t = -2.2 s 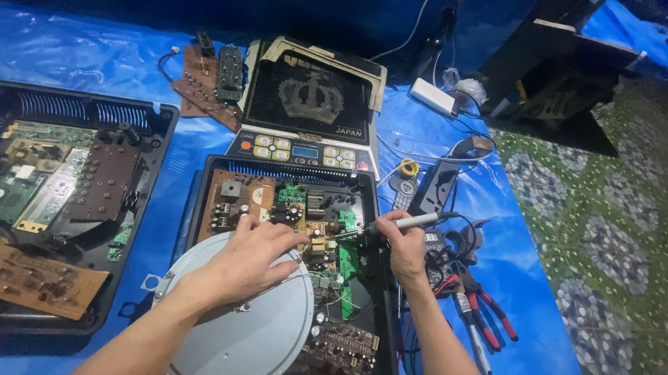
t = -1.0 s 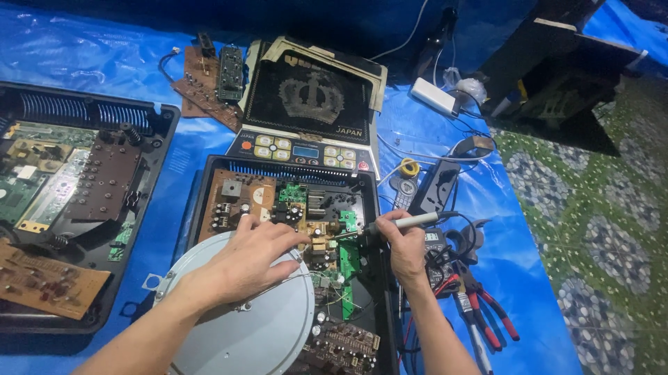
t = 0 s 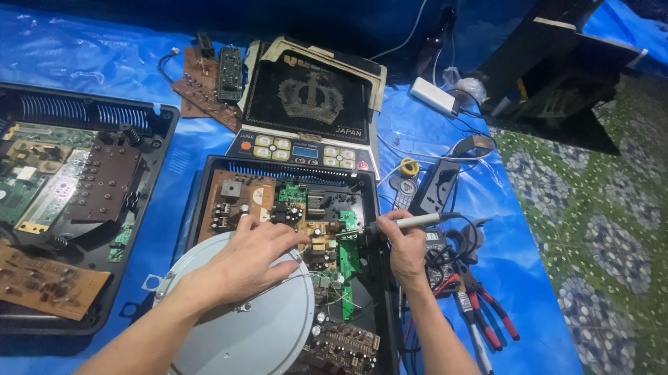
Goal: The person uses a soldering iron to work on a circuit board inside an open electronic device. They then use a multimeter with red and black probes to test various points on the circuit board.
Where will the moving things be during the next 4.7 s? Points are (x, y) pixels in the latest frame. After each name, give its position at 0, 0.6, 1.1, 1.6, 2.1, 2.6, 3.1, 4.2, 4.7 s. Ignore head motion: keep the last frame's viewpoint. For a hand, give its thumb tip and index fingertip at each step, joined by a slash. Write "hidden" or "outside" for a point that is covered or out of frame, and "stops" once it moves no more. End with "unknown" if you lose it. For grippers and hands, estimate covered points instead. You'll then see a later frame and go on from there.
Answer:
soldering iron with gray handle: (398, 224) (398, 224) (398, 224) (399, 224) (397, 224) (401, 221) (455, 210) (439, 221) (439, 221)
right hand: (379, 219)/(381, 224) (379, 219)/(381, 224) (380, 218)/(382, 224) (380, 219)/(382, 224) (380, 220)/(381, 224) (382, 217)/(383, 221) (448, 201)/(445, 203) (433, 265)/(429, 265) (405, 269)/(412, 259)

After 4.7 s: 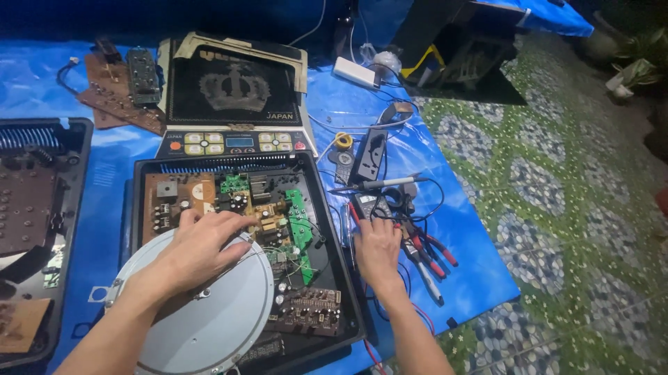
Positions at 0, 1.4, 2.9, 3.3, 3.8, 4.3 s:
red multimeter probe: (354, 215) (354, 215) (353, 210) (350, 213) (381, 205) (339, 200)
black multimeter probe: hidden (351, 230) (327, 282) (324, 274) (311, 281) (234, 239)
left hand: (249, 244)/(249, 223) (248, 245)/(252, 218) (307, 289)/(303, 283) (301, 283)/(304, 274) (299, 284)/(303, 281) (251, 240)/(255, 230)
right hand: (356, 236)/(361, 226) (364, 248)/(369, 249) (364, 235)/(364, 234) (359, 234)/(361, 227) (391, 233)/(380, 222) (371, 195)/(354, 188)

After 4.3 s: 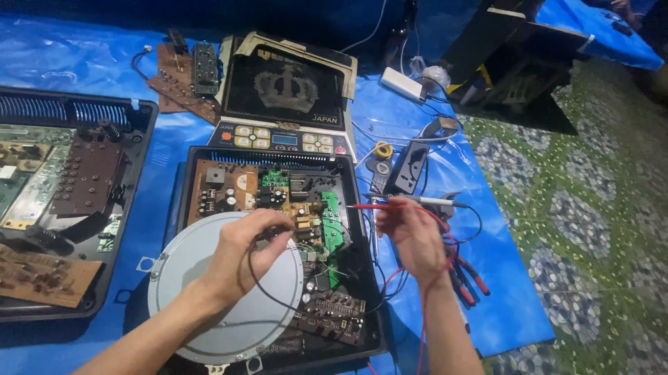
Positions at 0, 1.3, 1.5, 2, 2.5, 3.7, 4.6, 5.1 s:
red multimeter probe: (376, 206) (327, 222) (324, 224) (322, 225) (320, 223) (329, 219) stops
black multimeter probe: (273, 231) (255, 215) (260, 223) (263, 224) (264, 223) (265, 230) stops
left hand: (291, 234)/(297, 225) (264, 218)/(271, 210) (262, 226)/(274, 216) (267, 224)/(279, 218) (267, 223)/(277, 217) (267, 230)/(276, 223) stops
right hand: (408, 205)/(391, 197) (330, 234)/(328, 229) (330, 236)/(325, 232) (325, 239)/(321, 231) (325, 240)/(319, 226) (335, 236)/(331, 225) (333, 222)/(332, 218) (329, 222)/(329, 218)

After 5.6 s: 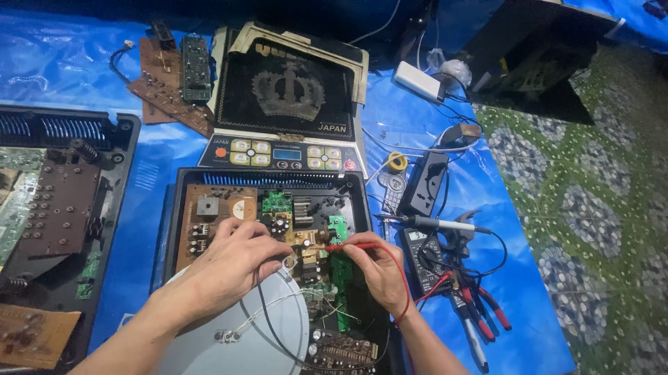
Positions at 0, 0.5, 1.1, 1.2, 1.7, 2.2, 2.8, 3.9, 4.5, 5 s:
right hand: (347, 250)/(345, 245) (346, 250)/(345, 245) (341, 253)/(338, 246) (346, 252)/(338, 247) (344, 253)/(337, 245) (344, 253)/(337, 247) (345, 253)/(337, 245) (337, 259)/(332, 249) (335, 262)/(331, 250) (342, 255)/(335, 246)

